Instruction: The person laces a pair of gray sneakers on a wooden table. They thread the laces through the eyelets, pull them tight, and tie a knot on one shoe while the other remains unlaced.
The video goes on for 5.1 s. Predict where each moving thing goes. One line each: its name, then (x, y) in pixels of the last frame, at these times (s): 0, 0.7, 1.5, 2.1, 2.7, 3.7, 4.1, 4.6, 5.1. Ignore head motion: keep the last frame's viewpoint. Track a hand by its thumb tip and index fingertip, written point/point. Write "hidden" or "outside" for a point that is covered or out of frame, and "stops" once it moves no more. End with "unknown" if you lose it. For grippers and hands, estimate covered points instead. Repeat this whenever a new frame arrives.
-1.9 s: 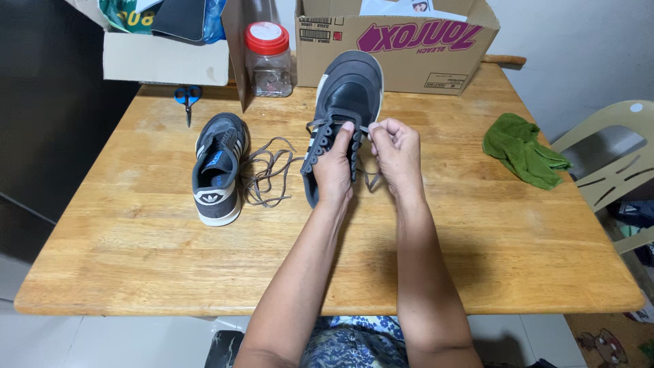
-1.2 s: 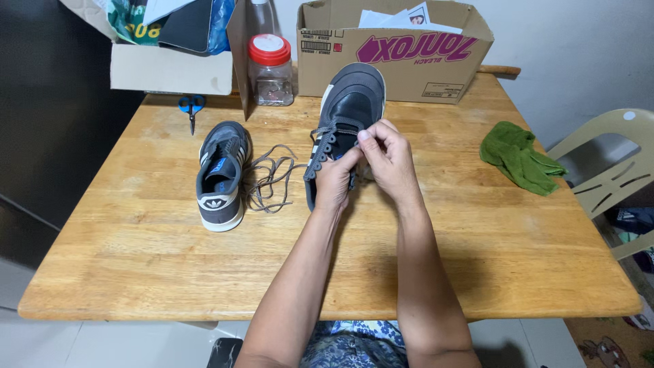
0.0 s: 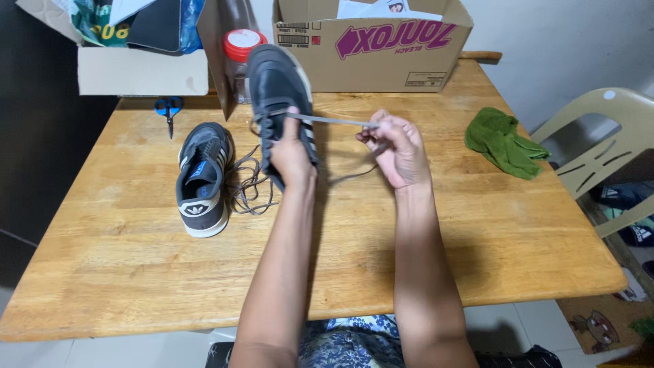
gray sneaker with white stripes: (279, 110) (287, 111) (329, 123) (301, 118) (303, 118) (307, 120) (311, 119) stops
gray shoelace: (342, 123) (363, 154) (348, 128) (340, 121) (353, 122) (308, 128) (300, 130) stops
left hand: (289, 111)/(291, 113) (298, 113)/(301, 116) (350, 132)/(347, 129) (313, 119)/(312, 126) (316, 120)/(310, 115) (301, 139)/(307, 130) (307, 142)/(313, 135) (306, 144)/(313, 132) (293, 145)/(308, 132)
right hand: (381, 128)/(383, 137) (413, 122)/(412, 126) (359, 117)/(355, 133) (380, 122)/(379, 128) (444, 115)/(444, 126) (317, 135)/(317, 127) (314, 135)/(314, 132) (311, 136)/(308, 128) (310, 134)/(310, 115)

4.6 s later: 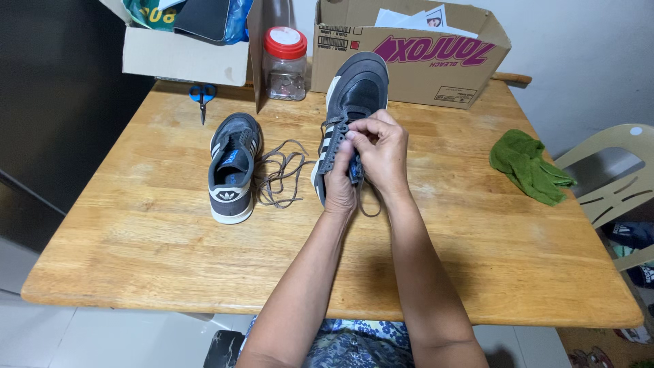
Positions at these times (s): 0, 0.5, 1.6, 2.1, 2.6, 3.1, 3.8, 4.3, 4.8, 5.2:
gray sneaker with white stripes: (349, 119) (351, 122) (349, 132) (346, 136) (346, 136) (350, 136) (357, 139) (358, 139) (357, 140) (352, 171)
gray shoelace: (344, 127) (345, 127) (335, 141) (331, 142) (312, 137) (258, 182) (328, 143) (303, 142) (340, 142) (343, 151)
left hand: (343, 142)/(350, 132) (329, 142)/(345, 131) (324, 156)/(314, 161) (333, 144)/(324, 135) (270, 136)/(270, 136) (138, 161)/(128, 170) (309, 141)/(308, 145) (256, 140)/(245, 141) (338, 145)/(335, 132) (338, 151)/(335, 145)
right hand: (350, 134)/(349, 127) (351, 133)/(355, 114) (364, 113)/(381, 81) (360, 113)/(378, 80) (363, 113)/(380, 80) (366, 112)/(384, 81) (377, 120)/(394, 87) (380, 119)/(395, 86) (375, 124)/(395, 89) (370, 136)/(374, 119)

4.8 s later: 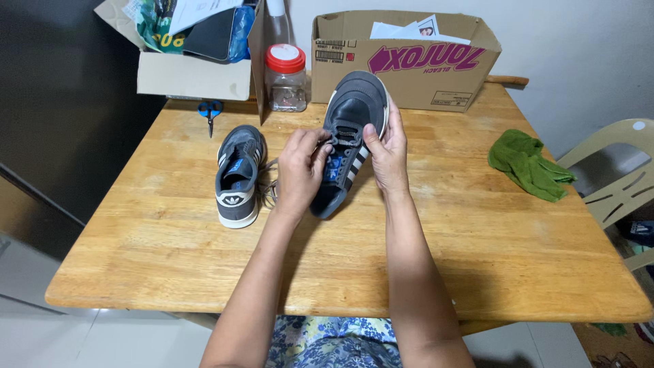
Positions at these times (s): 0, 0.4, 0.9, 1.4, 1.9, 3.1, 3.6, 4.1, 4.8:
gray sneaker with white stripes: (349, 140) (349, 171) (349, 201) (357, 183) (362, 185) (353, 200) stops
gray shoelace: (331, 141) (336, 151) (338, 167) (344, 160) (353, 160) (347, 163) stops
left hand: (330, 144)/(326, 132) (332, 151)/(329, 146) (335, 165)/(333, 165) (335, 162)/(334, 162) (343, 172)/(340, 170) (345, 159)/(344, 158) (345, 165)/(348, 156) (342, 161)/(347, 155) (333, 163)/(333, 165)
right hand: (363, 124)/(382, 91) (363, 138)/(367, 122) (361, 163)/(363, 163) (376, 150)/(381, 129) (383, 153)/(386, 130) (354, 171)/(353, 167) (353, 168)/(352, 166) (354, 167)/(353, 171) (354, 161)/(356, 164)

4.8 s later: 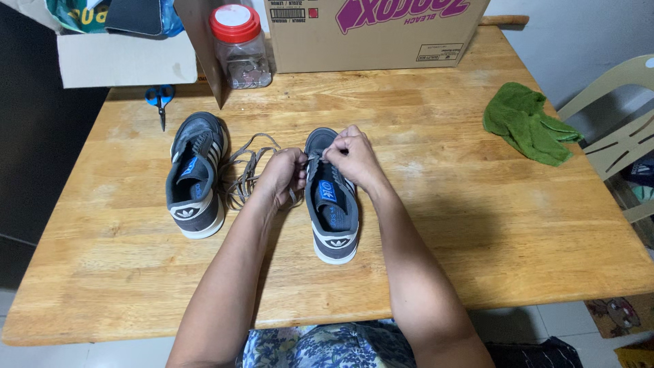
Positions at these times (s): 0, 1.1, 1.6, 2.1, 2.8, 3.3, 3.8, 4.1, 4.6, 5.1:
gray sneaker with white stripes: (331, 196) (339, 161) (341, 166) (340, 167) (335, 178) (336, 183) stops
gray shoelace: (316, 156) (318, 145) (316, 151) (310, 154) (295, 149) (323, 125) (338, 138) (345, 135) (370, 125) (348, 119)
left hand: (303, 156)/(303, 160) (300, 149)/(300, 151) (294, 154)/(295, 157) (302, 150)/(313, 160) (285, 114)/(291, 128) (327, 116)/(320, 122) (332, 117)/(334, 120) (335, 124)/(339, 136) (343, 119)/(353, 132) (281, 114)/(284, 120)
right hand: (327, 152)/(329, 155) (363, 117)/(375, 92) (368, 120)/(381, 99) (367, 122)/(380, 99) (349, 131)/(356, 120) (328, 137)/(328, 119) (340, 121)/(341, 118) (349, 117)/(348, 112) (387, 102)/(383, 97) (420, 102)/(414, 99)

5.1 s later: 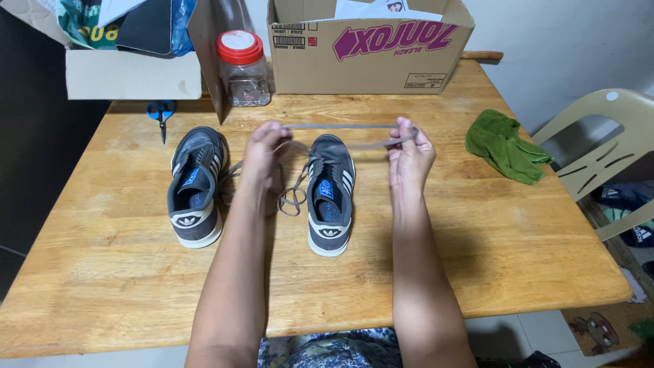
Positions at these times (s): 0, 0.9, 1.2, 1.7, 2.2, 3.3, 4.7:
gray shoelace: (342, 136) (346, 142) (338, 143) (345, 142) (321, 153) (335, 159) (337, 158)
left hand: (280, 130)/(283, 135) (327, 140)/(325, 145) (304, 142)/(304, 146) (344, 145)/(342, 141) (317, 139)/(317, 142) (326, 158)/(318, 164) (332, 164)/(327, 161)
right hand: (407, 123)/(402, 120) (364, 133)/(360, 132) (378, 131)/(374, 131) (348, 138)/(344, 141) (328, 154)/(332, 160) (347, 160)/(342, 154) (341, 159)/(337, 151)

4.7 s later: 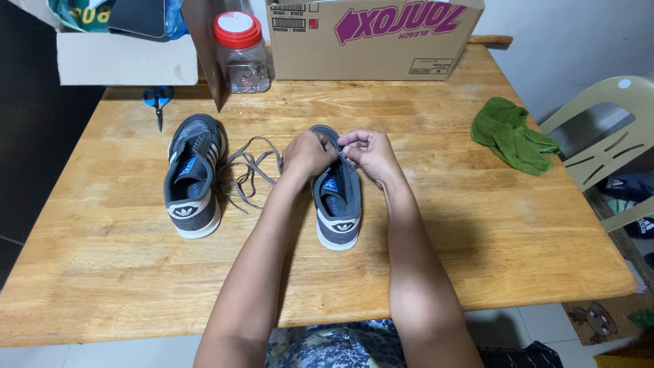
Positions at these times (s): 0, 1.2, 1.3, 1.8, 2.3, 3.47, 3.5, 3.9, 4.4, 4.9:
gray sneaker with white stripes: (335, 188) (332, 188) (332, 188) (332, 188) (332, 188) (333, 189) (333, 188) (330, 187) (332, 176) (349, 123)
gray shoelace: (339, 149) (323, 153) (323, 154) (356, 150) (330, 153) (338, 155) (338, 155) (346, 158) (343, 146) (343, 146)
left hand: (334, 155)/(328, 153) (305, 139)/(301, 139) (306, 139)/(302, 139) (303, 138)/(300, 139) (306, 137)/(305, 148) (311, 140)/(308, 134) (312, 141)/(308, 135) (310, 136)/(297, 140) (328, 172)/(310, 149) (342, 154)/(320, 106)
right hand: (344, 151)/(339, 142) (337, 154)/(340, 155) (340, 153)/(344, 157) (435, 137)/(429, 141) (344, 155)/(345, 157) (353, 158)/(356, 162) (354, 159)/(358, 163) (372, 172)/(380, 173) (355, 142)/(358, 158) (364, 127)/(387, 98)

